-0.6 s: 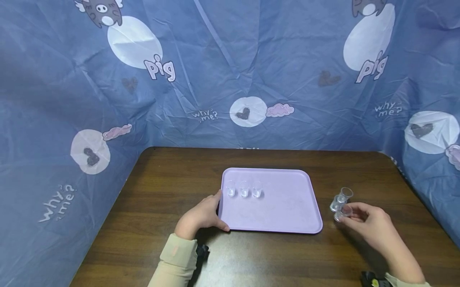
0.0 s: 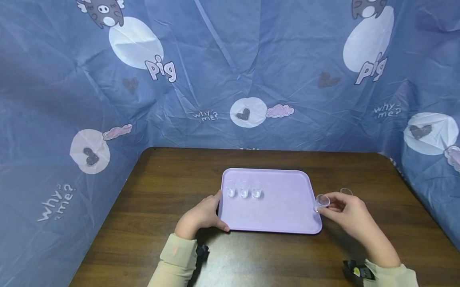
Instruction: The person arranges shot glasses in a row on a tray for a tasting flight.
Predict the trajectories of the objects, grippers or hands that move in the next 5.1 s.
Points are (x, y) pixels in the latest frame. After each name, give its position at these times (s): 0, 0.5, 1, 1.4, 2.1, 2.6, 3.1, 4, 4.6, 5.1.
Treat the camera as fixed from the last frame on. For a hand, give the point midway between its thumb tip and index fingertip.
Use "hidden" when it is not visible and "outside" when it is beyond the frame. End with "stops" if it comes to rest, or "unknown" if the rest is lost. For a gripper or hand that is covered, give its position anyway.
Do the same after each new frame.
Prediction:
clear shot glass: (321, 204) (302, 191) (289, 188) (282, 190) (272, 191) stops
right hand: (312, 202) (295, 192) (283, 188) (277, 188) (267, 189) (267, 189) (271, 188) (301, 184) (321, 186) (331, 193)

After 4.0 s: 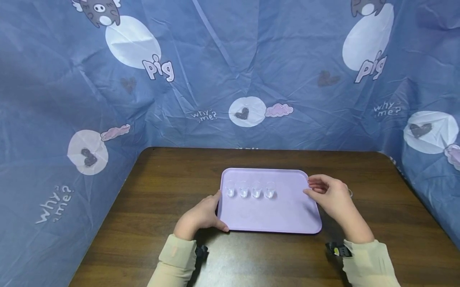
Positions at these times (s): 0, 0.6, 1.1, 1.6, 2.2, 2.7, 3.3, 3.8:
clear shot glass: (336, 204) (336, 204) (336, 204) (336, 204) (337, 204) (336, 203) (335, 202) (329, 195)
right hand: (300, 184) (321, 186) (331, 192) (336, 197) (332, 203) (329, 203) (328, 201) (321, 195)

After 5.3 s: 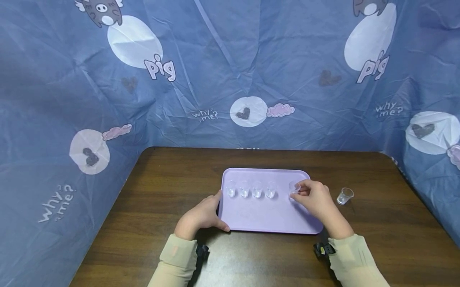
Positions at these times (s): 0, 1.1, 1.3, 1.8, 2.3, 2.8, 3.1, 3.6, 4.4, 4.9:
clear shot glass: (294, 191) (285, 192) stops
right hand: (288, 190) (280, 192) (280, 192) (286, 190) (302, 183) (315, 180) (323, 180) (330, 180) (339, 186) (338, 193)

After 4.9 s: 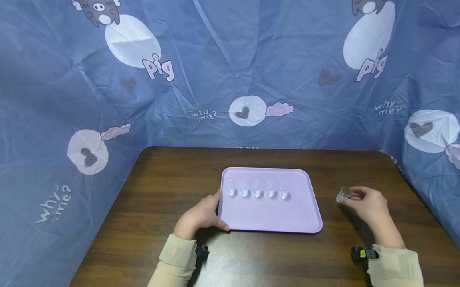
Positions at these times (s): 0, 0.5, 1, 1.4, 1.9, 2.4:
clear shot glass: (344, 195) (343, 194) (341, 194) (329, 189) (309, 187) hidden
right hand: (337, 192) (337, 194) (334, 194) (322, 189) (301, 187) unknown

